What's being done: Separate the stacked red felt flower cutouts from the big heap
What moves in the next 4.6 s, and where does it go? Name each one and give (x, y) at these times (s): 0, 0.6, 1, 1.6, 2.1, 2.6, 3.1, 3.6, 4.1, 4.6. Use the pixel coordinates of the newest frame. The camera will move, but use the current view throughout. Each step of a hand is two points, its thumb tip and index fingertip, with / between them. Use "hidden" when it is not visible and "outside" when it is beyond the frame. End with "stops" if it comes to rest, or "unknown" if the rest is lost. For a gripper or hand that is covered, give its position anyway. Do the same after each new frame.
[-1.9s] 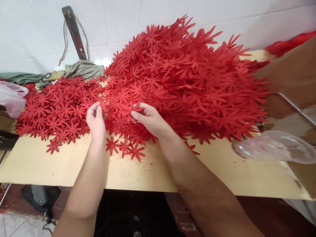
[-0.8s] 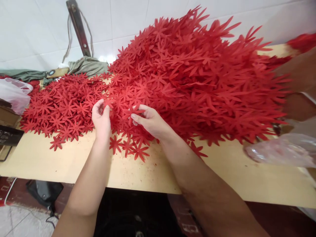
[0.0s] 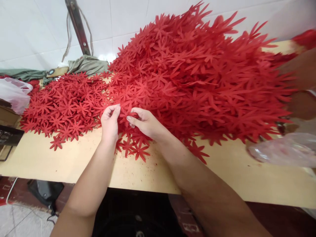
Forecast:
stack of red felt flower cutouts: hidden hidden hidden hidden (130, 110) (155, 97) (133, 107) (136, 107) (134, 106) (138, 103)
left hand: (119, 105)/(117, 109) (122, 107)/(120, 101) (121, 106)/(116, 108) (125, 108)/(118, 103) (131, 108)/(122, 108) (117, 102)/(115, 101) (134, 109)/(127, 112) (138, 111)/(129, 111) (132, 108)/(126, 111) (118, 103)/(111, 105)
right hand: (122, 118)/(130, 119) (128, 110)/(138, 119) (127, 113)/(133, 119) (140, 104)/(144, 94) (127, 111)/(131, 113) (149, 95)/(154, 102) (135, 107)/(137, 108) (137, 103)/(141, 105) (135, 103)/(140, 105) (140, 101)/(145, 103)

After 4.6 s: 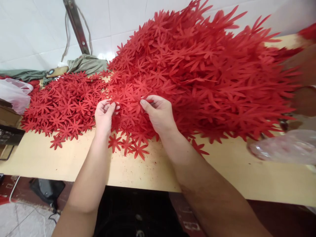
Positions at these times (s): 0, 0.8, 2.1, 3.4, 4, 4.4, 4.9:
stack of red felt flower cutouts: (137, 101) (128, 106) (130, 109) hidden hidden hidden hidden
left hand: (117, 102)/(110, 104) (127, 106)/(126, 110) (131, 108)/(124, 102) (130, 110)/(130, 107) (135, 111)/(132, 102) (119, 105)/(122, 104) (117, 105)/(119, 107)
right hand: (139, 99)/(144, 102) (129, 110)/(132, 112) (141, 100)/(143, 96) (129, 110)/(133, 109) (129, 113)/(132, 110) (125, 115)/(130, 117) (125, 115)/(129, 115)

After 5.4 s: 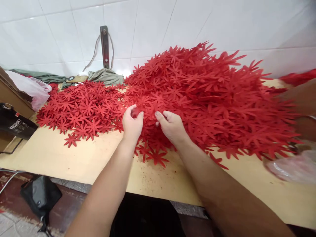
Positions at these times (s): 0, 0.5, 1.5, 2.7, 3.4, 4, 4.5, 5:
stack of red felt flower cutouts: hidden hidden hidden (163, 113) (152, 113) (163, 114) (153, 120) (155, 118)
left hand: (141, 112)/(137, 106) (153, 116)/(155, 116) (146, 113)/(144, 104) (147, 110)/(147, 104) (144, 106)/(141, 113) (130, 103)/(126, 107) (148, 114)/(147, 108) (152, 115)/(151, 110)
right hand: (151, 113)/(159, 122) (154, 113)/(155, 123) (168, 106)/(170, 118) (160, 113)/(167, 120) (156, 117)/(157, 121) (161, 115)/(161, 119) (149, 124)/(155, 125) (154, 118)/(154, 122)

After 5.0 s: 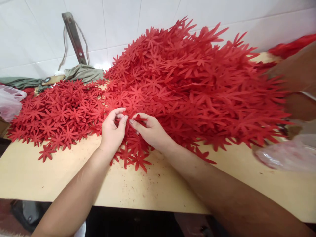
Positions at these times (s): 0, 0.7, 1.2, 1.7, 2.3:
stack of red felt flower cutouts: (130, 119) (132, 116) (140, 110) (136, 112) (134, 114)
left hand: (127, 117)/(125, 111) (134, 117)/(128, 120) (125, 112)/(121, 122) (128, 113)/(120, 124) (133, 114)/(129, 122)
right hand: (128, 121)/(130, 124) (132, 118)/(135, 123) (140, 110)/(138, 113) (137, 111)/(137, 115) (134, 115)/(139, 115)

